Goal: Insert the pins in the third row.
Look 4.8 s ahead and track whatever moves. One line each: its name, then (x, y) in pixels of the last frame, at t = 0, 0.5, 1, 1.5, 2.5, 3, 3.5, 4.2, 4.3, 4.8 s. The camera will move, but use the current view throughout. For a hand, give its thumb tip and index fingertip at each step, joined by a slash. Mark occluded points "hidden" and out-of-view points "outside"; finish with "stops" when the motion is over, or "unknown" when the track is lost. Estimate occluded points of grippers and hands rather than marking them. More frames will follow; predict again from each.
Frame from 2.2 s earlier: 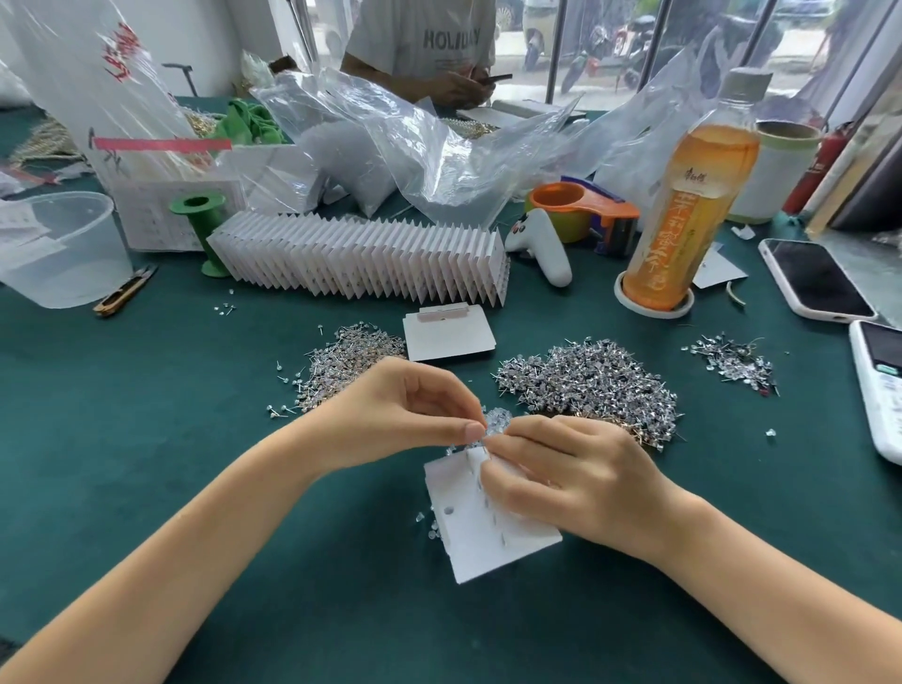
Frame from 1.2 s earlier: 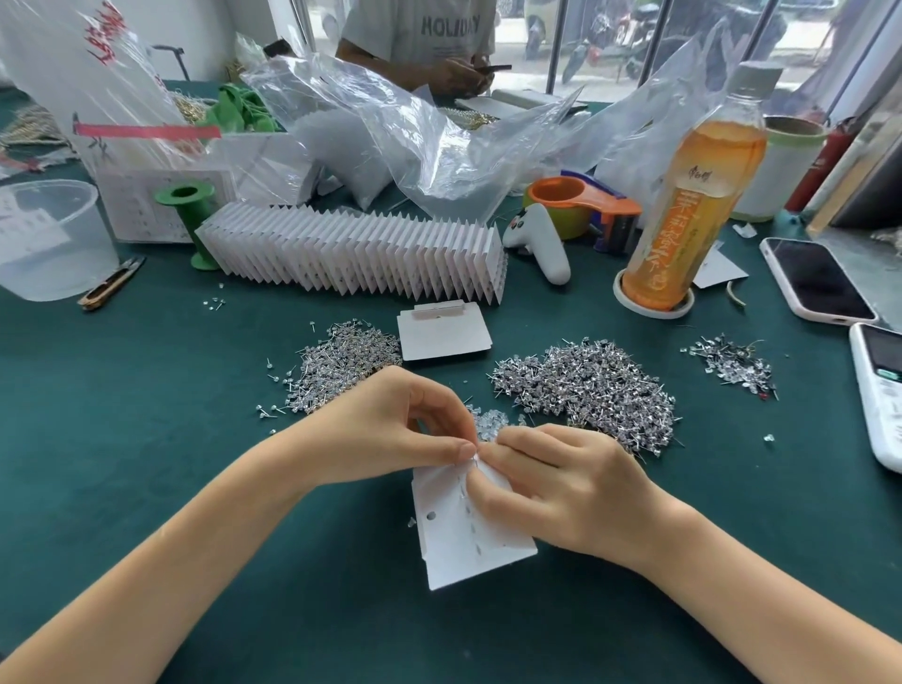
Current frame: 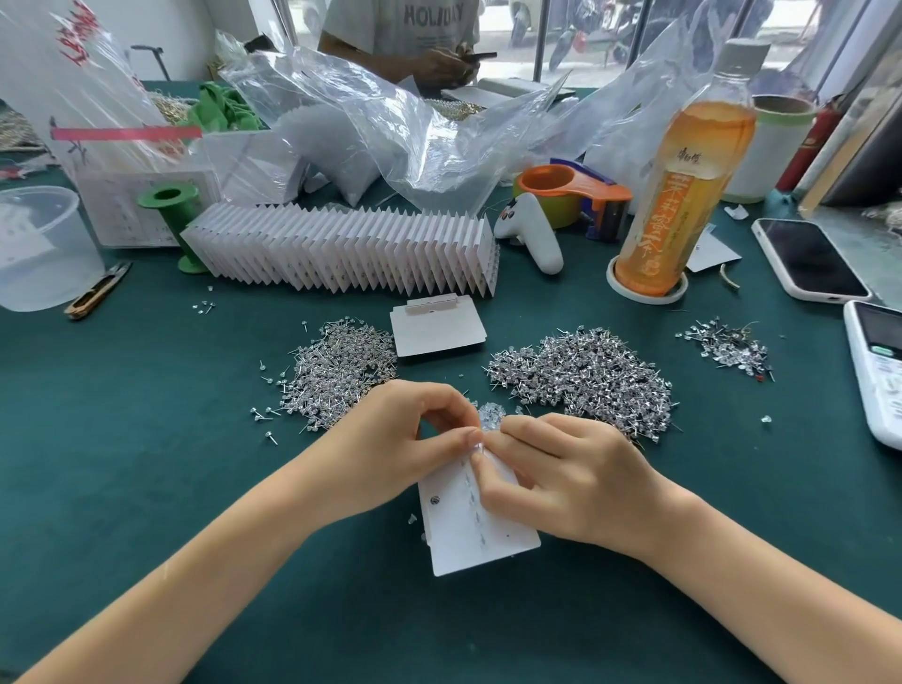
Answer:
white earring card with rows of studs: (476, 506) (479, 514) (527, 364) (499, 367) (537, 342) (529, 354) (475, 470) (468, 484) stops
left hand: (482, 436)/(485, 442) (484, 444)/(484, 448) (449, 359)/(469, 408) (459, 383)/(464, 417) (446, 427)/(449, 422) (438, 427)/(444, 423) (436, 378)/(436, 375) (469, 436)/(468, 433) (468, 438)/(469, 435) (473, 445)/(476, 445)
right hand: (495, 438)/(486, 461) (492, 437)/(484, 463) (483, 409)/(490, 394) (489, 395)/(477, 380) (513, 378)/(521, 358) (503, 393)/(512, 364) (491, 432)/(488, 440) (491, 437)/(476, 442) (488, 437)/(475, 441) (491, 451)/(467, 456)

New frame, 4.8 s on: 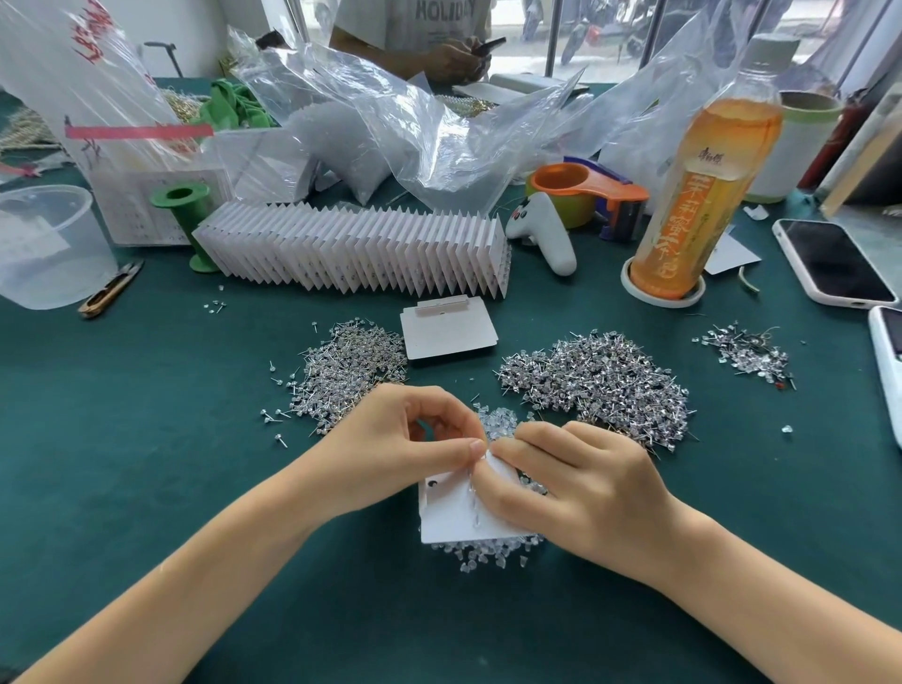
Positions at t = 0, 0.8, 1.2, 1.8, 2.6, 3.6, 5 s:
white earring card with rows of studs: (479, 491) (480, 489) (483, 494) (482, 496) (481, 485) (477, 497) (445, 363)
left hand: (485, 452)/(489, 453) (493, 451)/(494, 449) (497, 453)/(497, 454) (498, 456)/(496, 458) (491, 446)/(495, 444) (491, 457)/(491, 457) (462, 403)/(425, 323)
right hand: (503, 458)/(479, 463) (503, 452)/(485, 461) (502, 453)/(488, 463) (507, 451)/(491, 463) (502, 439)/(487, 455) (504, 457)/(486, 467) (539, 405)/(537, 396)

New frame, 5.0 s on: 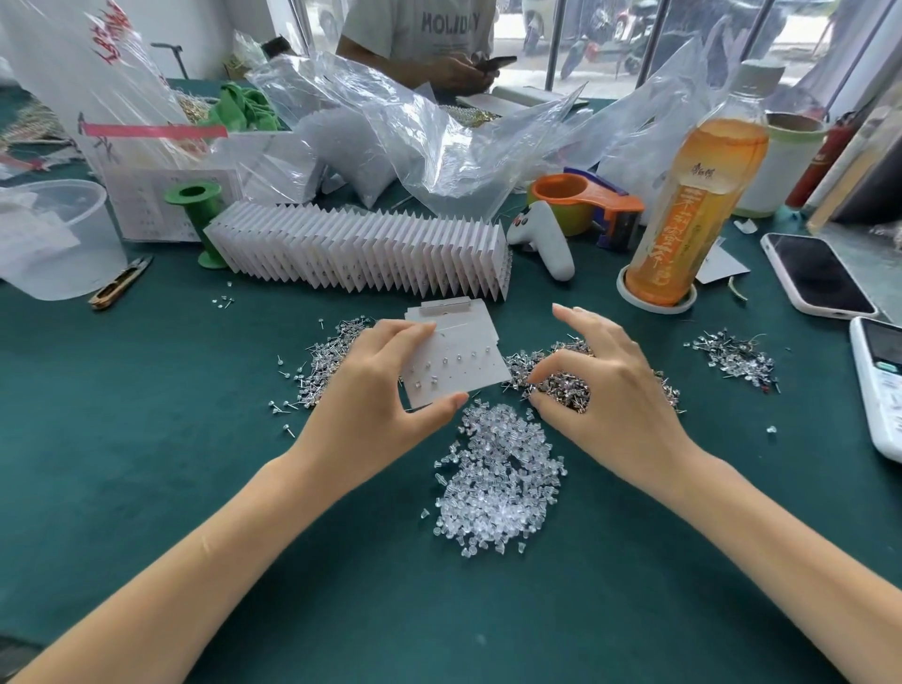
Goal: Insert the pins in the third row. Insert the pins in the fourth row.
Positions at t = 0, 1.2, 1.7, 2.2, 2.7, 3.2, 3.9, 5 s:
white earring card with rows of studs: (450, 360) (475, 391) (487, 399) (489, 402) (490, 399) (483, 390) (480, 391) (488, 402)
left hand: (465, 397)/(430, 321) (492, 434)/(467, 349) (500, 439)/(480, 355) (502, 439)/(481, 356) (500, 435)/(477, 355) (498, 430)/(469, 336) (495, 427)/(470, 338) (500, 440)/(479, 349)
right hand: (537, 402)/(536, 393) (512, 377)/(515, 376) (507, 405)/(502, 401) (500, 418)/(505, 414) (495, 419)/(488, 404) (580, 391)/(582, 393) (555, 397)/(570, 398) (510, 404)/(514, 397)

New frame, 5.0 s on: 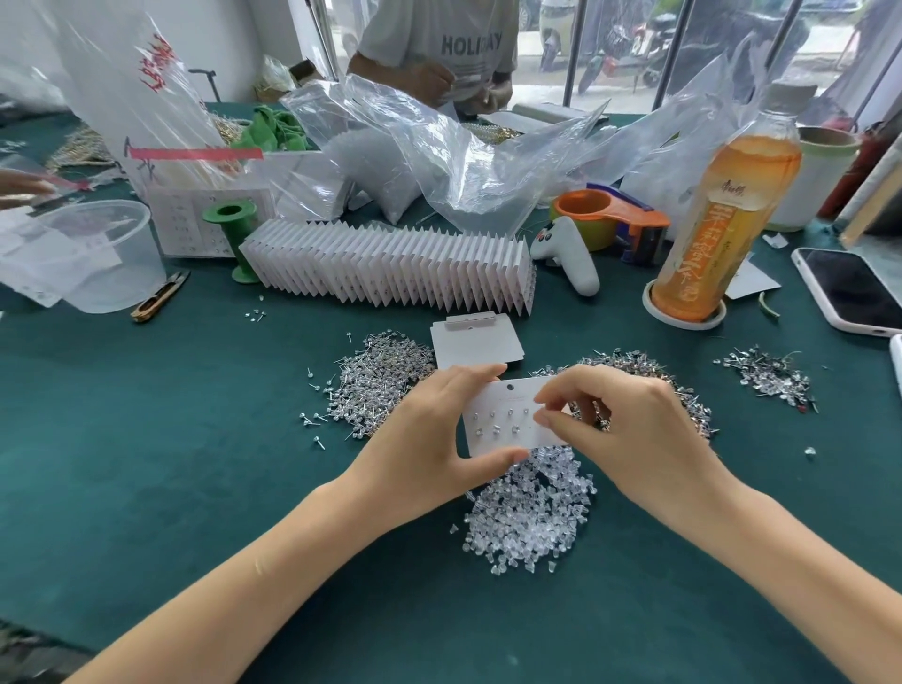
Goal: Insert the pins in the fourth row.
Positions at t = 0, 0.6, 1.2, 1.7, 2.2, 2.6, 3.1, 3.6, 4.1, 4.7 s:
white earring card with rows of studs: (516, 417) (515, 408) (519, 405) (523, 409) (562, 375) (559, 375) (506, 437) (498, 493) (499, 500) (502, 488)
left hand: (529, 457)/(506, 364) (529, 447)/(499, 353) (531, 450)/(507, 345) (533, 458)/(511, 350) (476, 436)/(484, 429) (488, 446)/(491, 441) (479, 401)/(481, 390) (498, 454)/(511, 444) (502, 464)/(512, 445) (505, 455)/(509, 441)
right hand: (538, 420)/(542, 413) (533, 417)/(532, 412) (522, 416)/(506, 402) (517, 427)/(508, 400) (557, 398)/(550, 359) (557, 397)/(549, 361) (523, 445)/(521, 432) (513, 469)/(505, 462) stops

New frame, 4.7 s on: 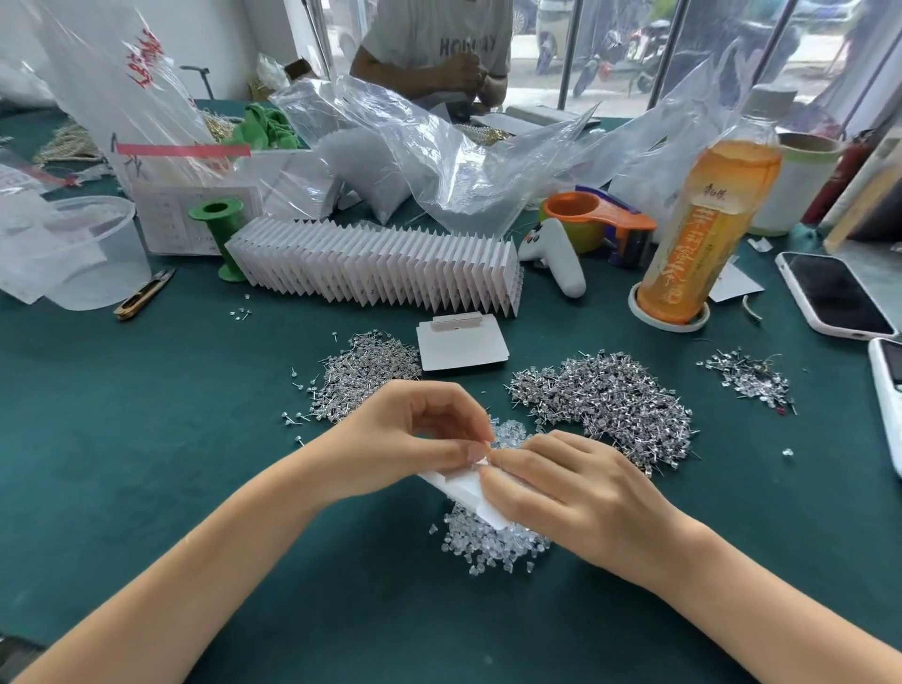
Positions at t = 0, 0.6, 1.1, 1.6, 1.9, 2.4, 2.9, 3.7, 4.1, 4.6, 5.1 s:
white earring card with rows of studs: (482, 488) (484, 489) (485, 489) (488, 492) (489, 496) (484, 508) (489, 503) (554, 390) (547, 396) (538, 399) (492, 479)
left hand: (486, 455)/(490, 441) (487, 455)/(496, 429) (492, 456)/(495, 432) (493, 458)/(498, 436) (494, 462)/(500, 443) (496, 473)/(501, 456) (501, 465)/(506, 447) (468, 427)/(480, 418) (469, 427)/(480, 409) (468, 421)/(483, 404) (508, 429)/(508, 395)
right hand: (498, 465)/(488, 465) (501, 461)/(494, 463) (498, 460)/(497, 465) (499, 466)/(495, 470) (495, 468)/(495, 473) (497, 474)/(492, 486) (494, 475)/(494, 481) (554, 404)/(568, 377) (548, 409)/(561, 380) (542, 413)/(556, 387) (504, 461)/(498, 470)

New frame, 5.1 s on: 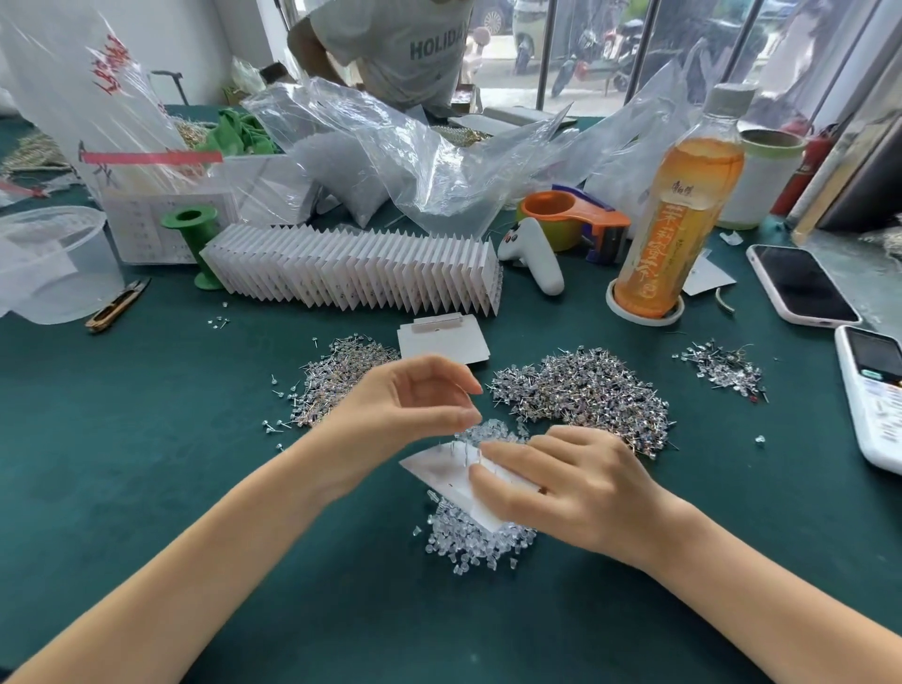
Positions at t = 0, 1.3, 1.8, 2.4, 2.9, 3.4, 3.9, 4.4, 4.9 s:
white earring card with rows of studs: (472, 478) (484, 484) (482, 489) (479, 484) (478, 486) (478, 496) (488, 477) (483, 488) (501, 402)
left hand: (487, 428)/(485, 394) (495, 448)/(496, 428) (497, 449)/(500, 430) (496, 450)/(506, 429) (493, 459)/(498, 440) (493, 471)/(500, 455) (500, 452)/(506, 435) (500, 462)/(511, 444) (513, 449)/(507, 348)
right hand: (485, 461)/(478, 469) (484, 460)/(484, 462) (485, 460)/(481, 466) (485, 461)/(478, 466) (479, 463)/(477, 470) (485, 461)/(477, 472) (496, 449)/(490, 455) (492, 453)/(485, 462) (489, 420)/(498, 389)

